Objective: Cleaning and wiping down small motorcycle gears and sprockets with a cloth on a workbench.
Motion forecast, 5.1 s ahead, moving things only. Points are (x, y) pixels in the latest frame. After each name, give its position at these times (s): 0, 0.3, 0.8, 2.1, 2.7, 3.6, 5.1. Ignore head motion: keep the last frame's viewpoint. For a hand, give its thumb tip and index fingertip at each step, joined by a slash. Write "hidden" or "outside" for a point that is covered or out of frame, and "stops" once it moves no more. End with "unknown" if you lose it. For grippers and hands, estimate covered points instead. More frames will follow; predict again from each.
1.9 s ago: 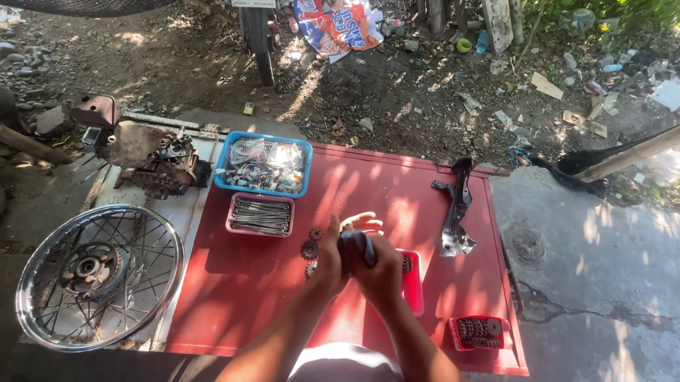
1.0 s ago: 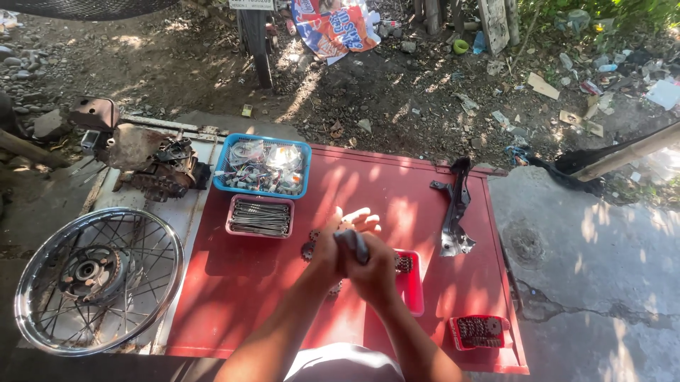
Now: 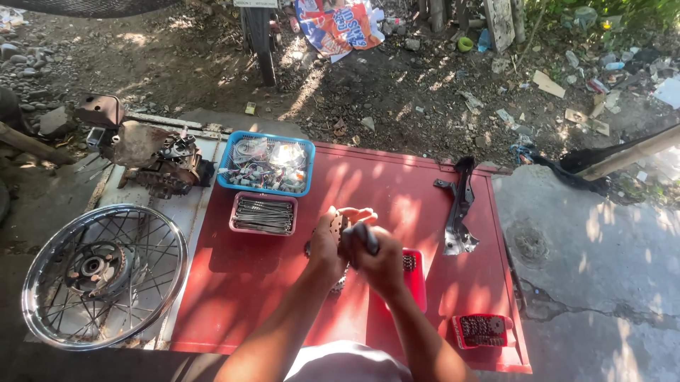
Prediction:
grey-blue cloth: (361, 240) (359, 237) (354, 246) (356, 241) (378, 248) (367, 235) (356, 250)
small metal sprocket: (338, 226) hidden hidden (344, 227) (355, 236) hidden (352, 230)
left hand: (334, 206)/(356, 207) (347, 209)/(361, 218) (354, 200)/(364, 214) (340, 206)/(359, 213) (347, 212)/(366, 210) (354, 221)/(363, 233) (357, 207)/(368, 218)
right hand: (348, 238)/(358, 254) (348, 239)/(358, 237) (341, 245)/(351, 252) (346, 238)/(357, 250) (380, 229)/(380, 243) (359, 237)/(364, 244) (353, 261)/(353, 252)

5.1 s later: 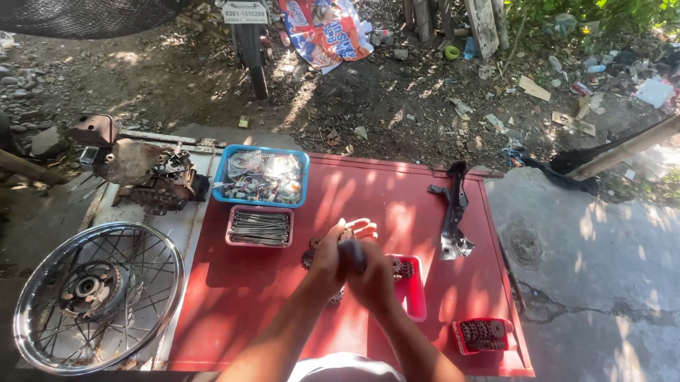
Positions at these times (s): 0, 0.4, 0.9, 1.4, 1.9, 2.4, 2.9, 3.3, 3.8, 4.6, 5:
grey-blue cloth: (352, 256) (350, 252) (344, 250) (364, 234) (377, 244) (362, 252) (342, 253) (326, 253) (316, 258) (348, 323) (370, 321)
small metal sprocket: (346, 236) (344, 233) (346, 242) (347, 249) (357, 249) (347, 243) (335, 236) (309, 233) (325, 248) (344, 265) (366, 276)
left hand: (351, 213)/(362, 223) (344, 206)/(356, 223) (346, 211)/(358, 222) (342, 224)/(360, 229) (358, 223)/(361, 230) (355, 220)/(365, 223) (332, 228)/(357, 223) (308, 208)/(329, 227) (311, 222)/(328, 225) (348, 260)/(366, 261) (361, 282)/(366, 282)
right hand: (349, 267)/(349, 257) (348, 258)/(356, 249) (334, 250)/(341, 250) (357, 239)/(368, 246) (377, 239)/(376, 230) (349, 251)/(355, 264) (328, 254)/(336, 263) (318, 251)/(330, 262) (310, 266)/(311, 263) (351, 296)/(351, 297) (372, 299)/(374, 297)

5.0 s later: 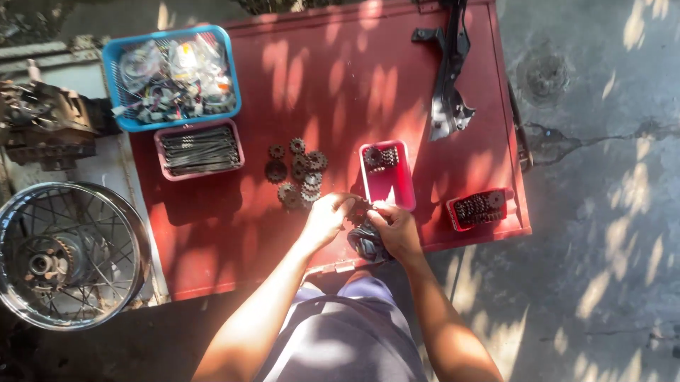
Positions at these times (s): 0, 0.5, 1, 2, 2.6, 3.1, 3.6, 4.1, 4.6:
grey-blue cloth: (368, 242) (379, 220) (383, 196) (370, 210) (322, 219) (306, 218) (299, 223) (297, 191) (307, 189)
small metal sprocket: (358, 207) (376, 190) (377, 174) (395, 171) stops
small metal sprocket: (291, 198) (291, 198) (291, 198) (291, 198) (291, 198) (299, 178) (286, 192) hidden hidden
left hand: (352, 200)/(358, 196) (370, 193)/(373, 184) (386, 181)/(365, 173) (350, 191)/(353, 188) (295, 201)/(298, 197) (294, 187)/(287, 185) (291, 193)/(291, 195) (270, 186)/(278, 184) (268, 189)/(287, 177)
right hand: (368, 216)/(370, 211) (385, 195)/(386, 193) (383, 172)/(383, 167) (377, 186)/(375, 185) (316, 195)/(321, 182) (301, 191)/(308, 175) (292, 199)/(290, 190) (307, 160)/(301, 154) (327, 178)/(344, 121)

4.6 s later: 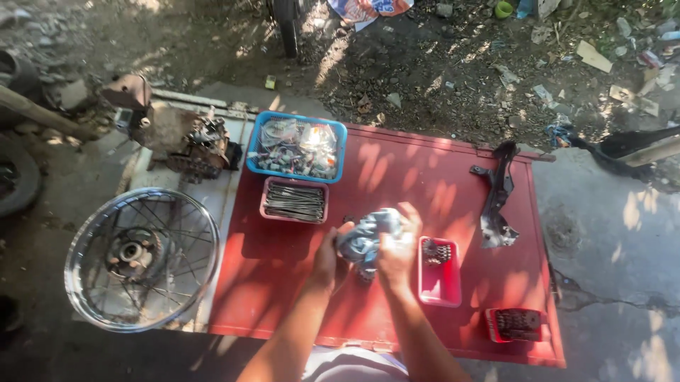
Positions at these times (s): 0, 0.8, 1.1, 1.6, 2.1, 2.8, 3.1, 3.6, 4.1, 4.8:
grey-blue cloth: (368, 238) (359, 208) (333, 223) (378, 216) (386, 184) (393, 185) (392, 182) (382, 201) (387, 195) (405, 176)
small metal sprocket: hidden hidden hidden hidden (366, 189) (378, 194) (383, 196) (393, 200) hidden hidden
left hand: (335, 226)/(349, 222) (334, 193)/(357, 190) (315, 174)/(331, 157) (377, 180)/(391, 187) (384, 163)/(384, 159) (378, 164)/(392, 173) (374, 161)/(390, 170) (382, 153)/(405, 167) (380, 158)/(398, 165) (388, 168)/(405, 169)
right hand: (383, 235)/(408, 204) (341, 229)/(342, 188) (340, 243)/(336, 211) (398, 175)/(388, 179) (378, 193)/(394, 164) (389, 177)/(396, 172) (384, 182)/(392, 172) (371, 199)/(376, 193) (375, 199)/(388, 183) (396, 181)/(407, 167)

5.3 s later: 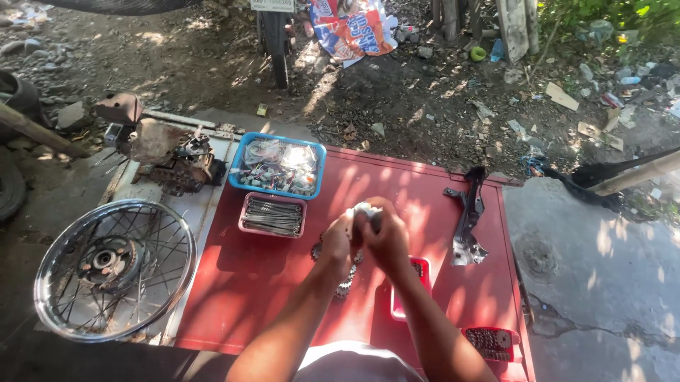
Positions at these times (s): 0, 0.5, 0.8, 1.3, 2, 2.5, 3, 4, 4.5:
grey-blue cloth: (368, 216) (350, 242) (351, 235) (356, 229) (355, 233) (356, 239) (358, 242) (362, 243) (360, 248)
small metal sprocket: (354, 228) (346, 221) (347, 218) (348, 218) (349, 215) (345, 214) (350, 213) (350, 221) (352, 219)
left hand: (349, 214)/(362, 204) (336, 209)/(356, 206) (334, 205)/(353, 204) (338, 193)/(366, 190) (337, 204)/(355, 201) (327, 197)/(347, 194) (337, 198)/(357, 195) (335, 202)/(358, 201) (337, 195)/(362, 194)
right hand: (362, 222)/(367, 207) (336, 244)/(340, 235) (339, 238)/(342, 229) (343, 230)/(348, 226) (341, 234)/(345, 228) (342, 239)/(345, 234) (345, 245)/(349, 238) (350, 245)/(353, 239) (347, 250)/(352, 243)

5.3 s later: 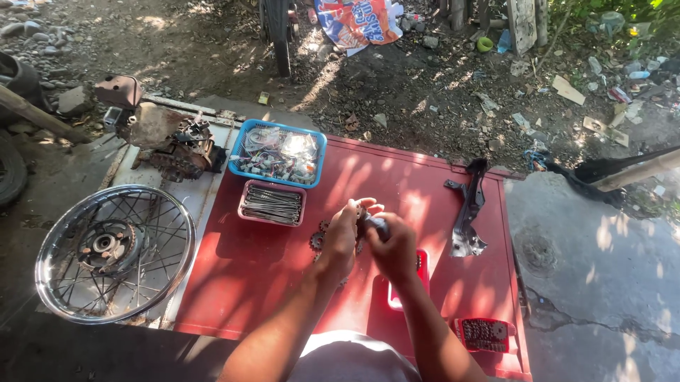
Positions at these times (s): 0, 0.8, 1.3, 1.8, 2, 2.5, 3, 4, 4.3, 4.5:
grey-blue cloth: (375, 226) (366, 229) (375, 222) (380, 218) (365, 223) (361, 233) (372, 221) (365, 217) stops
left hand: (350, 202)/(370, 200) (359, 206)/(372, 203) (359, 200)/(376, 204) (360, 200)/(382, 198) (354, 192)/(374, 194) (358, 190)/(370, 199) (354, 200)/(373, 207) (339, 176)/(372, 176) (341, 194)/(367, 192) (337, 197)/(362, 194)
right hand: (366, 233)/(369, 223) (353, 231)/(357, 225) (364, 223)/(373, 212) (370, 215)/(376, 210) (351, 222)/(355, 218) (346, 236)/(352, 225) (361, 218)/(366, 213) (352, 216)/(358, 209) (347, 212)/(356, 206) (355, 215)/(362, 213)

